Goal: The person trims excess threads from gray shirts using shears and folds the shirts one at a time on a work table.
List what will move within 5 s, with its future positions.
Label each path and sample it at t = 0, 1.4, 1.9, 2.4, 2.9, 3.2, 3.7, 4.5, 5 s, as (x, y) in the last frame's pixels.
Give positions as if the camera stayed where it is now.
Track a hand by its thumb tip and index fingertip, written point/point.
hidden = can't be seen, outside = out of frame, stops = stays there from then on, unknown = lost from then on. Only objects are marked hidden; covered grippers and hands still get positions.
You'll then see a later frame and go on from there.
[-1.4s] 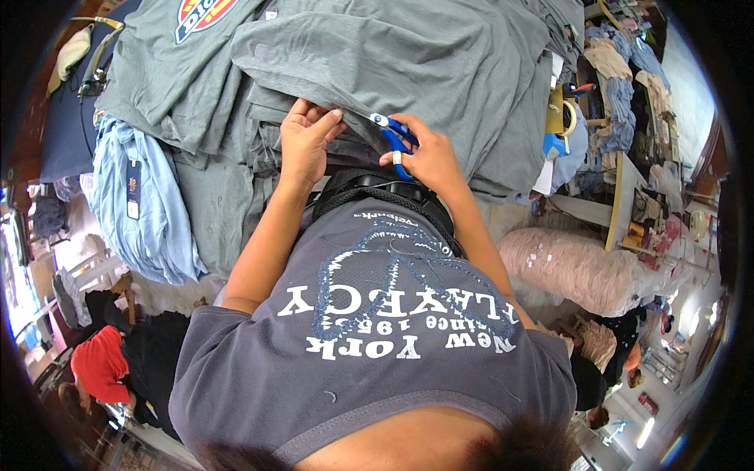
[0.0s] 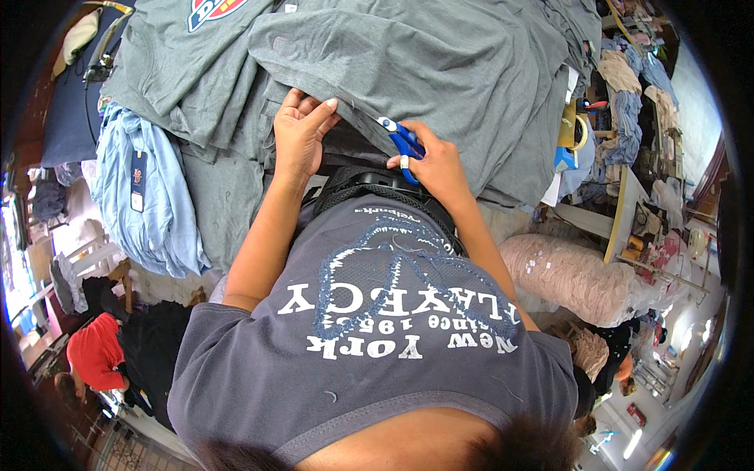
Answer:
blue-handled shears: (395, 131) (366, 112) (357, 107) (412, 124) (492, 199) (579, 222) (557, 175) (570, 149) (537, 130)
gray T-shirt: (418, 65) (406, 54) (399, 51) (398, 61) (416, 82) (439, 76) (443, 51) (461, 63) (448, 71)
left hand: (336, 102)/(324, 81) (318, 93)/(291, 66) (310, 90)/(282, 64) (302, 87)/(280, 64) (287, 85)/(270, 44) (270, 51)/(278, 26) (301, 38)/(290, 35) (417, 131)/(428, 104) (490, 160)/(482, 151)
right hand: (390, 163)/(406, 130) (363, 143)/(378, 106) (352, 140)/(370, 103) (393, 142)/(424, 117) (468, 196)/(486, 196) (563, 217)/(565, 211) (548, 161)/(559, 167) (549, 153)/(567, 146) outside

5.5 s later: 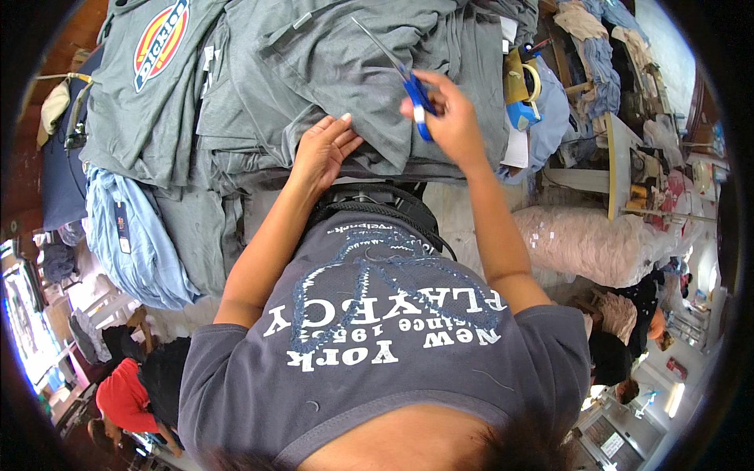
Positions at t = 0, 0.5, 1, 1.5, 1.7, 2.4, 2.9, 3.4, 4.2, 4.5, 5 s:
blue-handled shears: (409, 80) (414, 147) (396, 133) (399, 132) (391, 125) (396, 132) (393, 132) (389, 123) stops
gray T-shirt: (348, 77) (352, 69) (345, 67) (345, 64) (343, 61) (344, 60) (345, 59) (344, 58) (343, 51) stops
left hand: (348, 117)/(352, 117) (356, 109)/(350, 94) (353, 113)/(349, 97) (350, 107)/(334, 84) (350, 108)/(332, 83) (350, 111)/(323, 72) (346, 106)/(319, 71) (347, 106)/(316, 71) (339, 93)/(307, 63) (342, 95)/(312, 60) (337, 92)/(300, 62)
right hand: (411, 108)/(414, 78) (411, 178)/(428, 146) (396, 165)/(411, 131) (397, 165)/(414, 131) (391, 160)/(406, 124) (393, 166)/(409, 130) (395, 167)/(408, 132) (387, 157)/(403, 121) stops

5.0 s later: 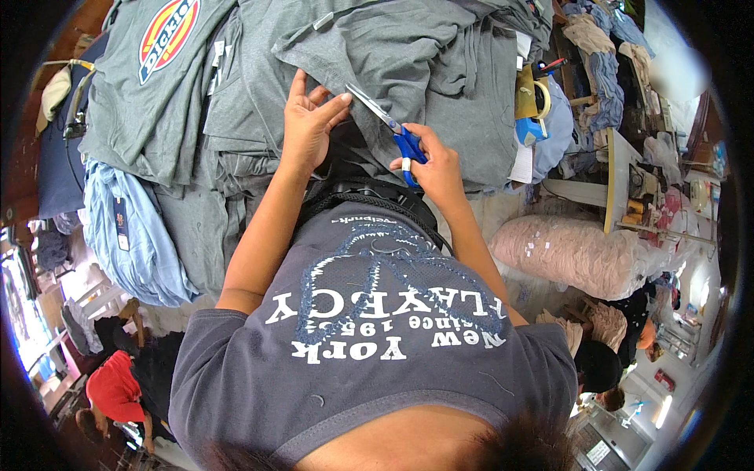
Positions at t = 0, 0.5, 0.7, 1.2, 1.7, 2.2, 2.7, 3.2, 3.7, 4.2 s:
blue-handled shears: (398, 131) (394, 121) (397, 126) (392, 119) (389, 115) (387, 112) (381, 105) (376, 100) stops
left hand: (351, 100)/(313, 64) (352, 99)/(312, 66) (346, 93)/(304, 63) (349, 97)/(307, 62) (344, 89)/(302, 65) (336, 79)/(323, 56) (339, 83)/(322, 53) (329, 77)/(312, 53) stops
right hand: (394, 165)/(411, 130) (390, 156)/(407, 121) (392, 159)/(411, 125) (387, 155)/(405, 121) (381, 150)/(403, 116) (380, 146)/(402, 113) (379, 139)/(395, 103) (372, 131)/(391, 96) stops

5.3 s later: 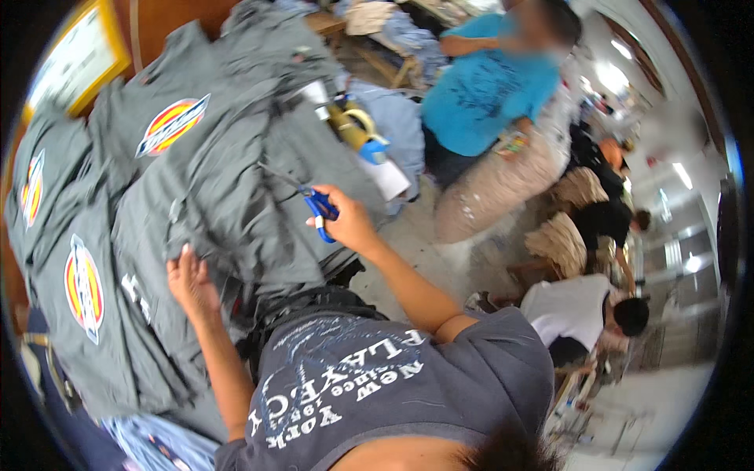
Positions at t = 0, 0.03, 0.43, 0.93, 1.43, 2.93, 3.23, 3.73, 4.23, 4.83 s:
blue-handled shears: (309, 195) (315, 190) (355, 194) (393, 149) (405, 124) hidden (381, 178) stops
gray T-shirt: (212, 206) (208, 202) (220, 199) (243, 193) (235, 192) (229, 234) (229, 228) (232, 230) stops
left hand: (189, 250)/(182, 248) (185, 247)/(179, 246) (335, 225)/(342, 210) (274, 258)/(260, 237) (250, 297)/(236, 275) (237, 308)/(244, 315) (238, 310)/(240, 309) (228, 314)/(243, 300) (215, 314)/(216, 301) (234, 306)/(200, 304)
right hand: (308, 223)/(318, 191) (315, 220)/(326, 187) (343, 228)/(371, 186) (391, 162)/(405, 137) (398, 139)/(412, 116) (379, 164)/(381, 163) (376, 110)/(380, 122) (384, 125)/(381, 129) (390, 130)/(387, 131) (389, 137)/(389, 139)

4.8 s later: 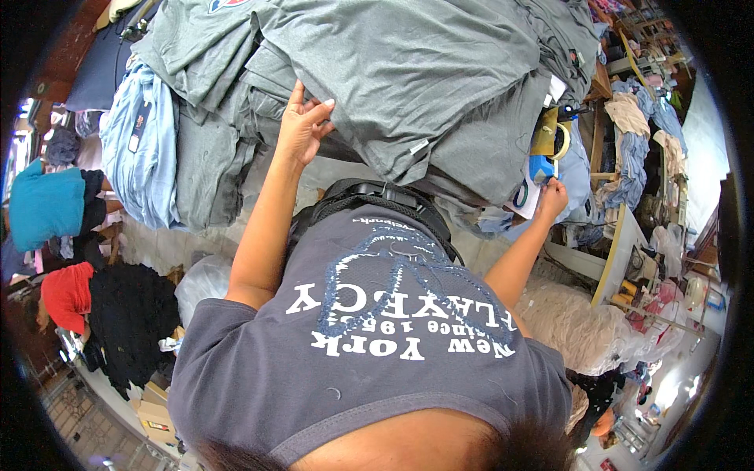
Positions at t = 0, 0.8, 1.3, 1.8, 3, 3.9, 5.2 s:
gray T-shirt: (398, 68) (397, 67) (391, 65) (397, 54) (391, 63) (414, 82) (523, 26)
small piece of masking tape: hidden (565, 193) (474, 92) (318, 60) (310, 79) hidden hidden
left hand: (334, 104)/(313, 77) (313, 76)/(309, 64) (305, 68)/(309, 57) (311, 86)/(288, 54) (301, 75)/(298, 64) outside/(320, 7) unknown
right hand: (553, 178)/(551, 180) (566, 188)/(565, 195) (470, 96)/(477, 91) (318, 59)/(332, 48) (504, 97)/(511, 110) (553, 108)/(553, 95) (688, 293)/(691, 302)

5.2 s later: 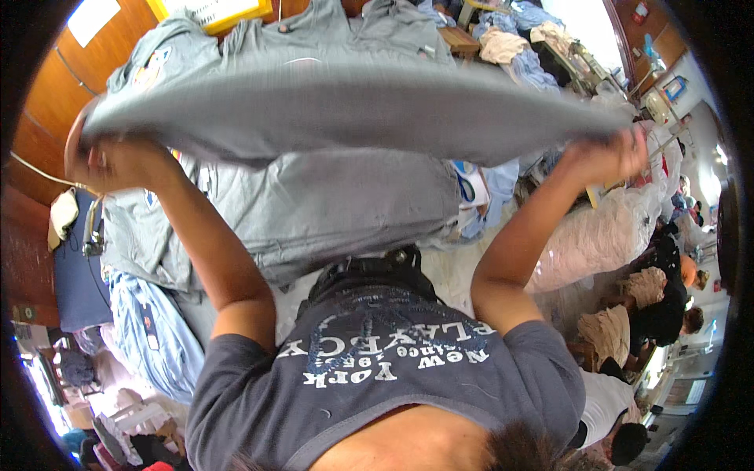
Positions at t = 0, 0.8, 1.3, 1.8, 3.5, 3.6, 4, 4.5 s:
gray T-shirt: (353, 108) (499, 230) (561, 247) (455, 46) hidden hidden hidden hidden
gray T-shirt: (324, 206) (324, 206) (324, 206) (324, 206) (298, 174) (318, 153) (321, 164) (316, 180)
left hand: (100, 117)/(80, 115) (582, 180)/(593, 171) (331, 163)/(331, 143) (308, 177)/(299, 155) unknown
right hand: (630, 128)/(640, 129) (564, 234)/(561, 199) (596, 190)/(597, 182) (471, 26)/(469, 16) (441, 7)/(444, 1) (416, 39)/(421, 27) (438, 184)/(438, 168) (419, 225)/(417, 208)

